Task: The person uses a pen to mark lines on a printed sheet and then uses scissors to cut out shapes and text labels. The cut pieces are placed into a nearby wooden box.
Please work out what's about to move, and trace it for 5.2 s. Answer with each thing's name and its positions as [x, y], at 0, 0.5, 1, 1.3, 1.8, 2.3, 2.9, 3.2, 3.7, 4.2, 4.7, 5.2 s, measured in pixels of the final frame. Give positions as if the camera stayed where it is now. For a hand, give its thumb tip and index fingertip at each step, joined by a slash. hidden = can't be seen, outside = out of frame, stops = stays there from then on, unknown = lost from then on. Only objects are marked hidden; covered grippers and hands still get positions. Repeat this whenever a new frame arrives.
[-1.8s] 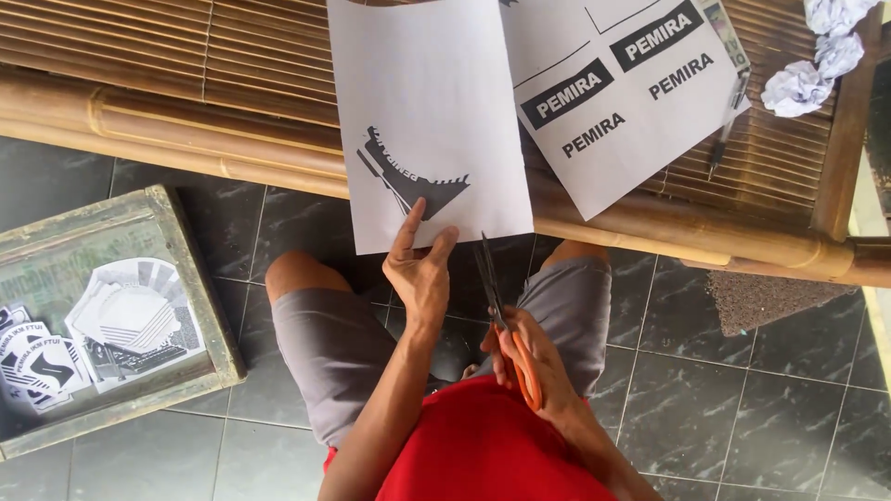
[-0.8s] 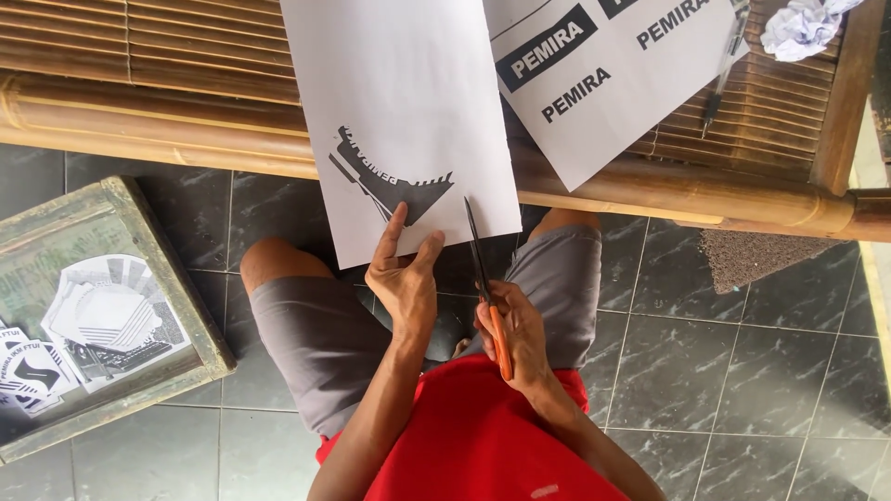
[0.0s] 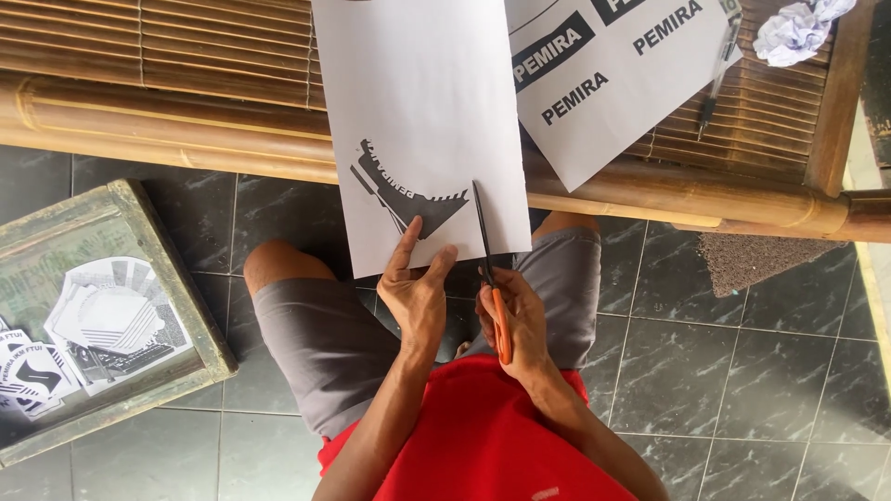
orange-handled scissors: [491, 281] [503, 286] [495, 286] [484, 292] [484, 295] [485, 296] [485, 293] [485, 296] [502, 315] [505, 329] [503, 338] [500, 287]
paper with curved black PEMIRA IKM logo: [418, 153] [449, 155] [434, 146] [453, 167] [456, 175] [457, 178] [463, 183] [477, 175] [486, 190] [485, 197] [490, 206] [482, 212]
left hand: [450, 258]/[418, 229] [438, 265]/[417, 237] [389, 230]/[355, 192] [400, 242]/[370, 201] [402, 245]/[373, 203] [402, 248]/[374, 205] [394, 228]/[372, 195] [402, 228]/[376, 199] [439, 280]/[408, 241] [439, 289]/[408, 252] [447, 295]/[416, 255] [429, 289]/[405, 243]
right hand: [482, 288]/[480, 271] [501, 292]/[492, 287] [499, 289]/[486, 289] [487, 301]/[477, 294] [485, 305]/[479, 296] [482, 309]/[478, 296] [487, 307]/[482, 294] [500, 296]/[475, 294] [505, 298]/[485, 299] [489, 309]/[488, 307] [501, 293]/[485, 305] [505, 287]/[491, 280]

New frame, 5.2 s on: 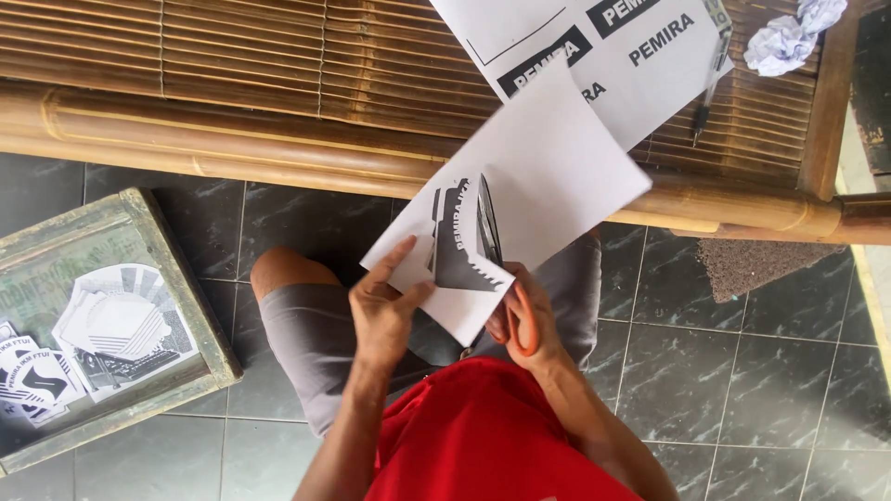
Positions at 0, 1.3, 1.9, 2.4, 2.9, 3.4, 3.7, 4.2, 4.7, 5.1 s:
orange-handled scissors: [505, 285] [539, 271] [592, 287] [590, 292] [601, 306] [598, 307] [613, 313] [636, 347] [618, 332] [611, 324]
paper with curved black PEMIRA IKM logo: [487, 212] [437, 248] [431, 279] [427, 286] [415, 291] [421, 289] [445, 220] [506, 177] [533, 185] [542, 190]
left hand: [437, 287]/[413, 242] [392, 272]/[385, 205] [384, 286]/[413, 208] [379, 282]/[414, 219] [374, 277]/[428, 216] [382, 271]/[439, 214] [301, 308]/[316, 267] [572, 230]/[532, 163] [569, 248]/[546, 170] [574, 261]/[566, 186]
right hand: [511, 285]/[496, 278] [542, 290]/[528, 261] [606, 316]/[577, 281] [603, 326]/[586, 294] [618, 339]/[586, 303] [612, 342]/[587, 305] [624, 358]/[595, 313] [646, 393]/[620, 337] [625, 362]/[602, 321] [613, 353]/[598, 314]

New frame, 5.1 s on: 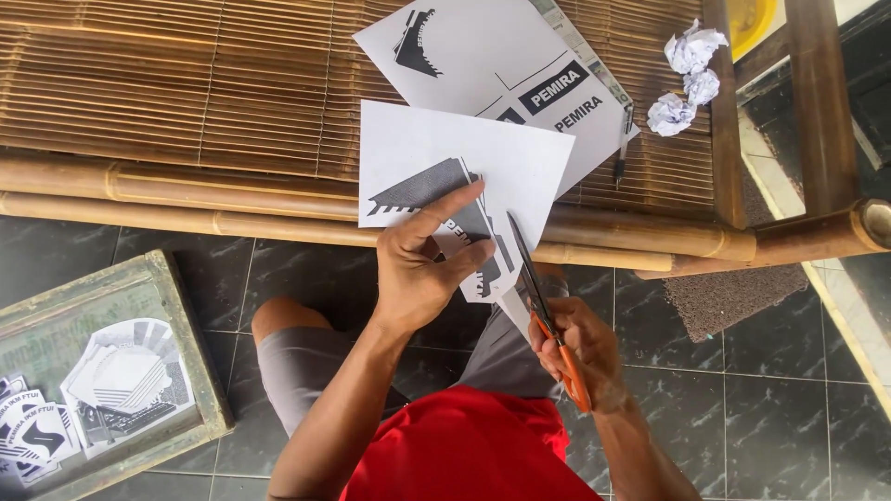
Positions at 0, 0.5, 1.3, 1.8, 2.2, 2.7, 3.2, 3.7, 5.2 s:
orange-handled scissors: [546, 317] [545, 307] [549, 292] [548, 309] [556, 316] [551, 321] [563, 326] [579, 322] [548, 291]
paper with curved black PEMIRA IKM logo: [457, 192] [464, 197] [476, 211] [473, 224] [479, 241] [477, 244] [482, 252] [491, 268] [439, 244]
left hand: [488, 245]/[470, 188] [494, 257]/[485, 200] [516, 274]/[507, 211] [484, 270]/[453, 205] [476, 281]/[480, 213] [477, 276]/[484, 222] [473, 285]/[493, 230] [481, 299]/[513, 250] [455, 276]/[425, 211]
right hand: [548, 339]/[537, 312] [544, 331]/[536, 300] [542, 311]/[539, 286] [552, 332]/[539, 298] [562, 338]/[546, 307] [554, 348]/[540, 309] [568, 355]/[552, 318] [587, 352]/[564, 322] [515, 346]/[542, 286]

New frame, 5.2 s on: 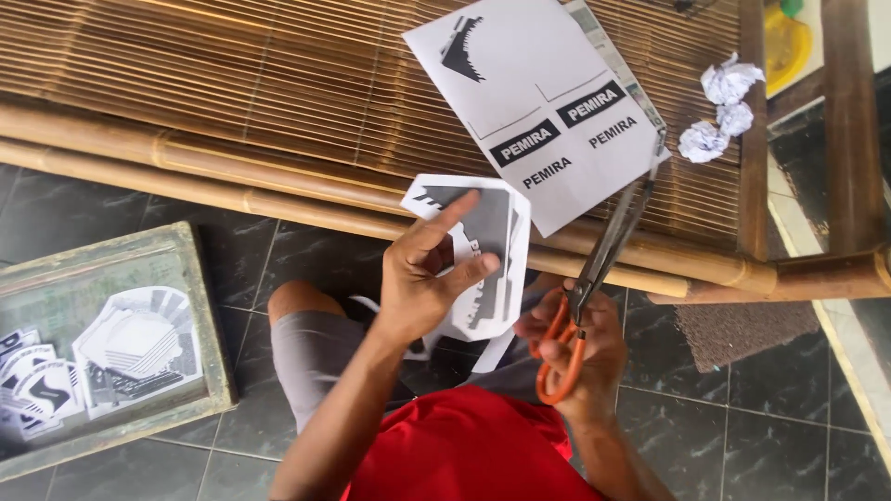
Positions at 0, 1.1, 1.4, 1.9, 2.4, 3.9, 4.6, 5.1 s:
orange-handled scissors: [578, 295] [497, 205] [471, 153] [676, 174] [668, 198] [288, 260] [282, 281] [582, 345]
paper with curved black PEMIRA IKM logo: [480, 237] [400, 256] [405, 224] [427, 156] [415, 152] [84, 313] [41, 311] [41, 311]
white paper offcut: [487, 355] [487, 355] [487, 355] [487, 355] [487, 355] [487, 355] [487, 355] [401, 301]
left hand: [492, 269]/[471, 203] [275, 314]/[273, 253] [365, 234]/[358, 220] [389, 171]/[386, 155] [373, 164]/[371, 155] [56, 314]/[42, 308] [62, 321]/[27, 329] [427, 322]/[380, 305]
right hand: [541, 345]/[572, 290] [486, 244]/[485, 166] [486, 202]/[480, 134] [637, 193]/[668, 164] [633, 213]/[661, 188] [318, 283]/[321, 254] [309, 305]/[315, 274] [577, 338]/[594, 332]

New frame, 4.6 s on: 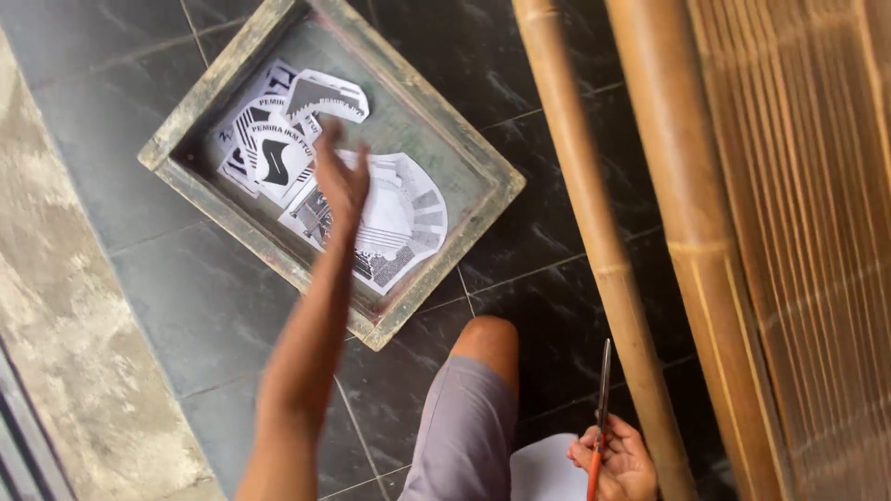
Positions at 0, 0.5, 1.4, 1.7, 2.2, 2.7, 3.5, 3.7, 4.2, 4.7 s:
orange-handled scissors: [600, 431] outside outside stops
white paper offcut: [546, 470] [562, 460] outside outside outside outside outside outside outside outside
left hand: [373, 152]/[345, 126] [563, 474]/[544, 405] outside outside outside outside outside outside outside outside
right hand: [574, 449]/[599, 417] outside outside outside outside outside outside outside outside outside

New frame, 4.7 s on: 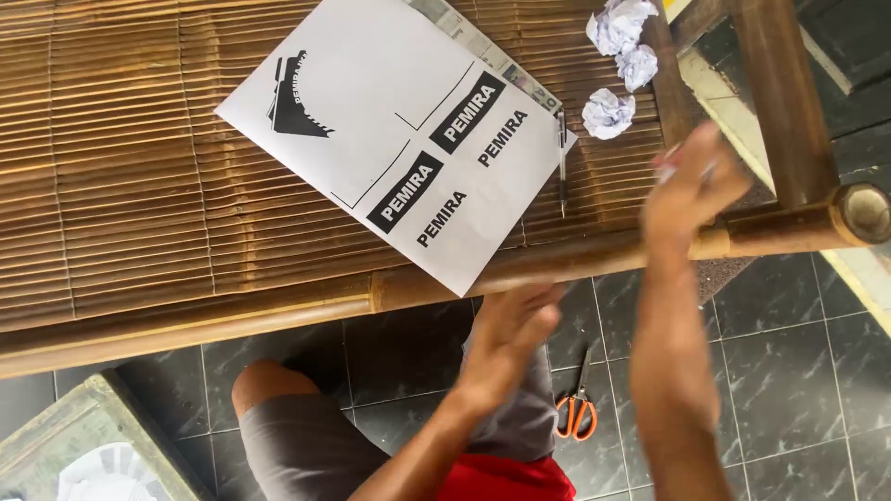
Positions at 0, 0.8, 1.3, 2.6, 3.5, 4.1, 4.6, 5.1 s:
orange-handled scissors: [579, 394] [577, 387] [582, 392] [460, 390] stops
white paper offcut: [665, 170] [637, 136] stops
printed sheet with four PEMIRA labels: [394, 132] [388, 121] [284, 238] [303, 240] stops
left hand: [542, 311]/[544, 290] [375, 208]/[358, 185] [357, 317]/[333, 300] [410, 325]/[391, 307] [413, 329]/[393, 312] stops
right hand: [708, 134]/[664, 165] [565, 403]/[584, 391] [565, 412]/[592, 402] [456, 399]/[451, 387] [452, 401]/[453, 387] stops

